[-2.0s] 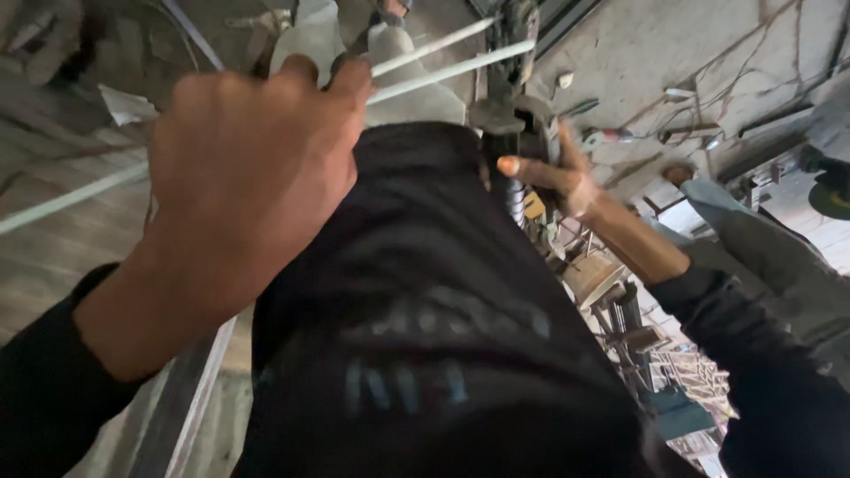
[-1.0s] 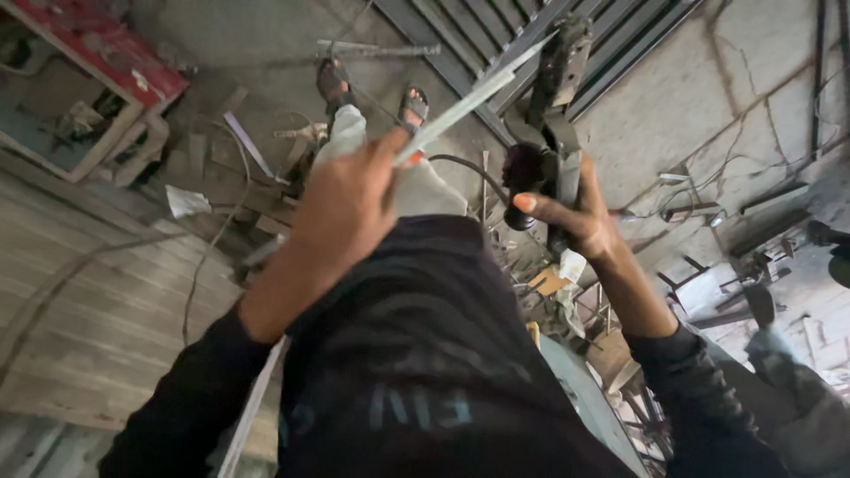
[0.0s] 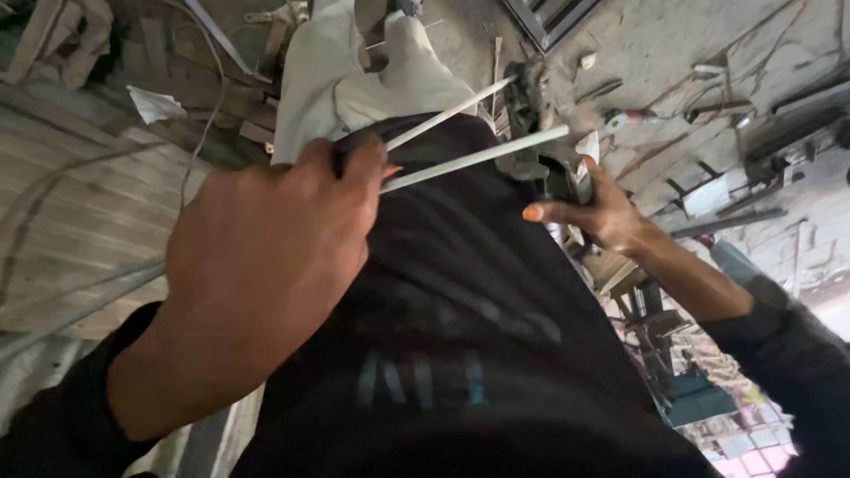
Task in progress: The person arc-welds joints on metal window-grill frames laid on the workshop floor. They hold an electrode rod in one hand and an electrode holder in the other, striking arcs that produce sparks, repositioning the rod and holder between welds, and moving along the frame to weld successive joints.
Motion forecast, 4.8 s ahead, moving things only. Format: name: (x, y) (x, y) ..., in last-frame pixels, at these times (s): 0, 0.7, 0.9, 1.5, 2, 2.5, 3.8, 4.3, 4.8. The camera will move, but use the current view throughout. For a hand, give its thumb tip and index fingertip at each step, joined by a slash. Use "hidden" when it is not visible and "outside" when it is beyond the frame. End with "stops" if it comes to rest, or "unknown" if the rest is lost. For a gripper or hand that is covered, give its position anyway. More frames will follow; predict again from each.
black electrode holder: (535, 153) (510, 141) (504, 139) (499, 141) (498, 144) (492, 140) (498, 138) (522, 127) (518, 139)
light gray welding rod: (325, 179) (345, 197) (335, 196) (323, 187) (327, 201) (325, 210) (327, 172) (399, 178) (392, 175)
light gray welding rod: (312, 212) (336, 243) (326, 242) (298, 236) (306, 254) (300, 259) (310, 205) (403, 224) (388, 226)
left hand: (373, 184)/(352, 159) (381, 194)/(354, 152) (372, 198)/(350, 156) (326, 224)/(327, 171) (336, 230)/(325, 179) (329, 246)/(326, 191) (343, 211)/(330, 203) (444, 186)/(410, 167) (408, 173)/(397, 196)
right hand: (533, 215)/(538, 169) (514, 201)/(516, 165) (510, 200)/(516, 159) (505, 198)/(504, 159) (503, 201)/(502, 158) (499, 196)/(496, 161) (511, 189)/(488, 143) (527, 182)/(518, 156) (529, 196)/(532, 184)

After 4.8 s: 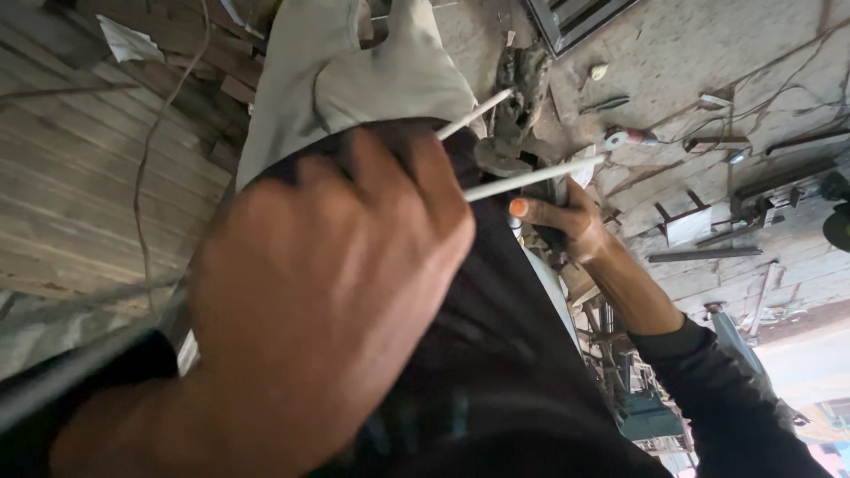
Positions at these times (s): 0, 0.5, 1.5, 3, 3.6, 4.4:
black electrode holder: (518, 146) (538, 116) (531, 13) hidden hidden hidden
light gray welding rod: (372, 179) (318, 89) outside hidden hidden hidden
light gray welding rod: (359, 236) (316, 115) outside hidden hidden hidden
left hand: (391, 179)/(374, 204) (409, 85)/(374, 70) outside unknown
right hand: (520, 207)/(525, 196) (545, 166)/(509, 149) (516, 106)/(511, 41) unknown

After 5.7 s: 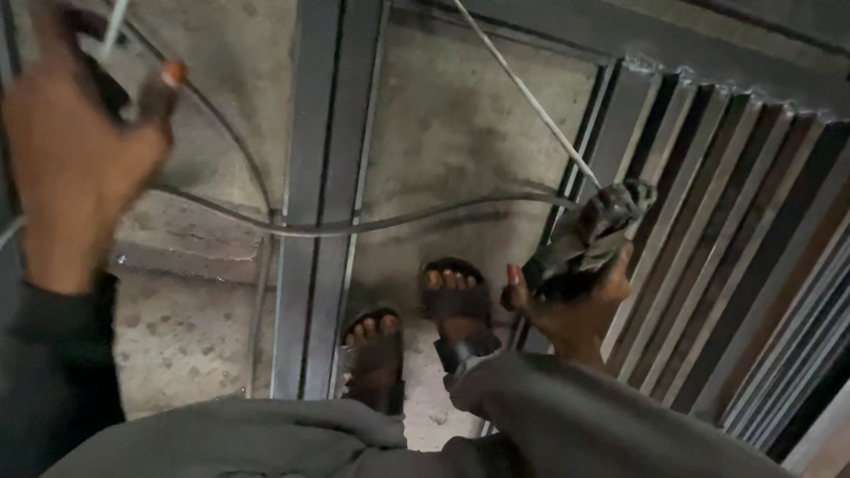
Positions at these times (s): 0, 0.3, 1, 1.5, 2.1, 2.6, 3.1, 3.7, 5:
black electrode holder: (587, 242) (579, 233) (553, 231) (560, 221) (514, 233) (581, 208) (551, 217) (551, 218) (554, 230)
light gray welding rod: (521, 88) (513, 77) (481, 64) (494, 51) (456, 80) (517, 41) (500, 63) (505, 69) (495, 66)
light gray welding rod: (98, 73) (154, 150) (198, 173) (207, 178) (215, 174) (217, 173) (222, 170) (218, 171) (211, 181)
left hand: (169, 69)/(112, 42) (176, 131)/(177, 145) (210, 154)/(226, 162) (225, 144)/(234, 149) (230, 148)/(239, 154) (231, 155)/(239, 159) (239, 146)/(241, 149) (235, 147)/(240, 154) (226, 158)/(235, 167)
right hand: (513, 270)/(597, 232) (509, 259)/(595, 222) (492, 259)/(576, 218) (494, 244)/(571, 209) (466, 248)/(523, 221) (537, 225)/(556, 207) (494, 242)/(537, 214) (495, 247)/(541, 218) (486, 255)/(545, 215)

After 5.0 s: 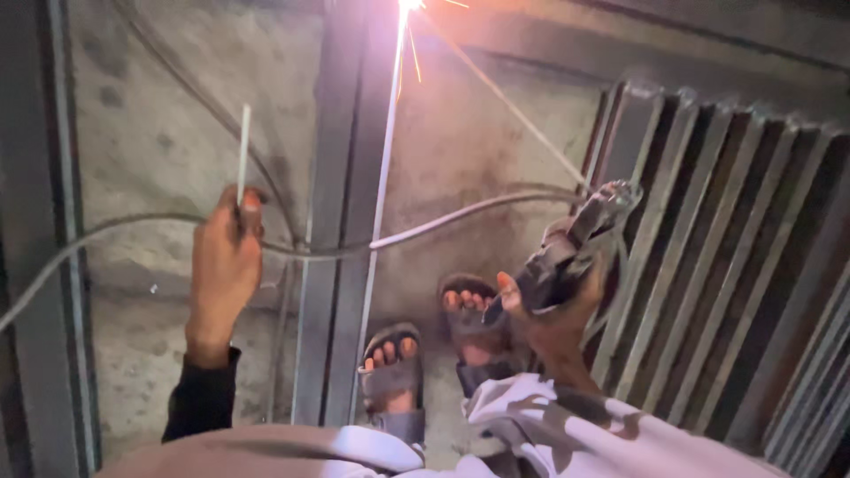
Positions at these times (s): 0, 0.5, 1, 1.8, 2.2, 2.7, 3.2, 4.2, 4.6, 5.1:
black electrode holder: (568, 250) (588, 240) (568, 246) (581, 240) (562, 254) (590, 250) (574, 252) (585, 247) (565, 258) (575, 259)
light gray welding rod: (502, 97) (536, 105) (509, 103) (523, 109) (501, 109) (536, 115) (511, 109) (527, 117) (501, 106) (523, 106)
right hand: (503, 277)/(559, 235) (514, 275)/(587, 233) (498, 274)/(552, 236) (504, 281)/(576, 235) (496, 283)/(549, 241) (507, 280)/(583, 232) (501, 285)/(558, 246) (509, 284)/(574, 242) (502, 294)/(551, 256) (506, 287)/(566, 252)

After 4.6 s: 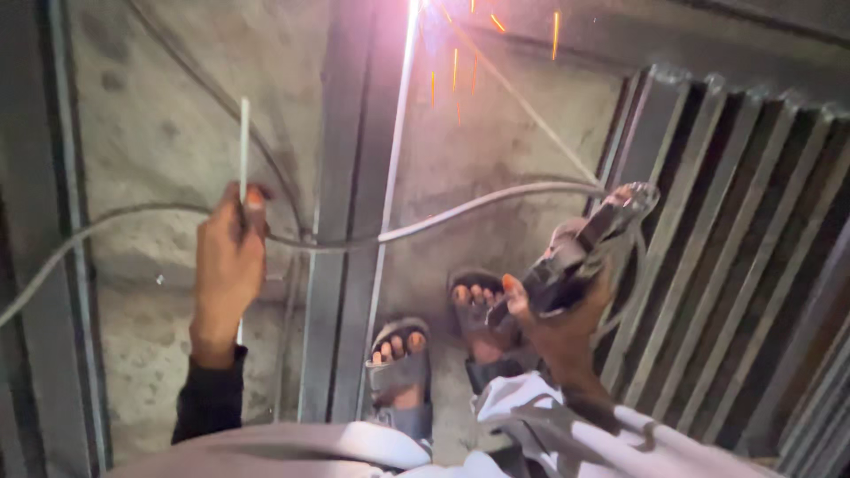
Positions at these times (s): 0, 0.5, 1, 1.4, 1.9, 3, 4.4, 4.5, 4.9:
black electrode holder: (579, 252) (590, 253) (600, 243) (587, 249) (596, 247) (602, 249) (592, 245) (591, 246) (599, 242)
light gray welding rod: (515, 93) (539, 92) (552, 111) (531, 107) (546, 109) (562, 117) (541, 97) (538, 105) (550, 114)
right hand: (512, 288)/(564, 249) (517, 281)/(581, 246) (520, 280)/(589, 237) (516, 286)/(575, 242) (516, 276)/(587, 233) (518, 277)/(591, 233) (519, 276)/(570, 240) (519, 278)/(575, 238) (517, 282)/(584, 237)

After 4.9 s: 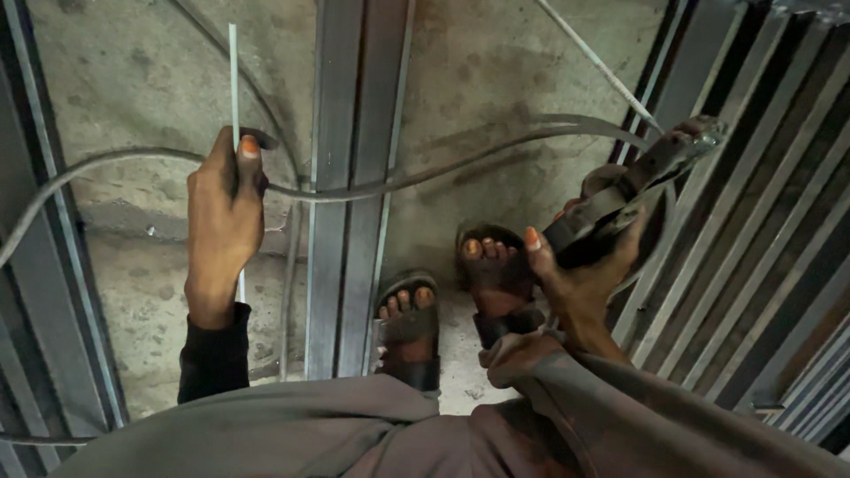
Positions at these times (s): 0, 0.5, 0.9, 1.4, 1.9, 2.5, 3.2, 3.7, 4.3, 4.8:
black electrode holder: (624, 193) (602, 200) (627, 200) (615, 198) (597, 204) (615, 190) (586, 198) (620, 194) (607, 193) (581, 196)
light gray welding rod: (579, 42) (542, 31) (592, 37) (569, 44) (540, 31) (569, 39) (537, 33) (590, 34) (547, 31) (517, 32)
light gray welding rod: (236, 159) (245, 168) (237, 159) (237, 157) (240, 164) (235, 157) (245, 169) (236, 159) (244, 166) (252, 170)
right hand: (531, 236)/(607, 188) (521, 232)/(580, 187) (532, 226)/(611, 175) (524, 240)/(602, 191) (519, 234)/(591, 190) (525, 234)/(605, 191) (510, 224)/(578, 180) (532, 228)/(597, 192) (520, 238)/(591, 195) (505, 239)/(570, 193)

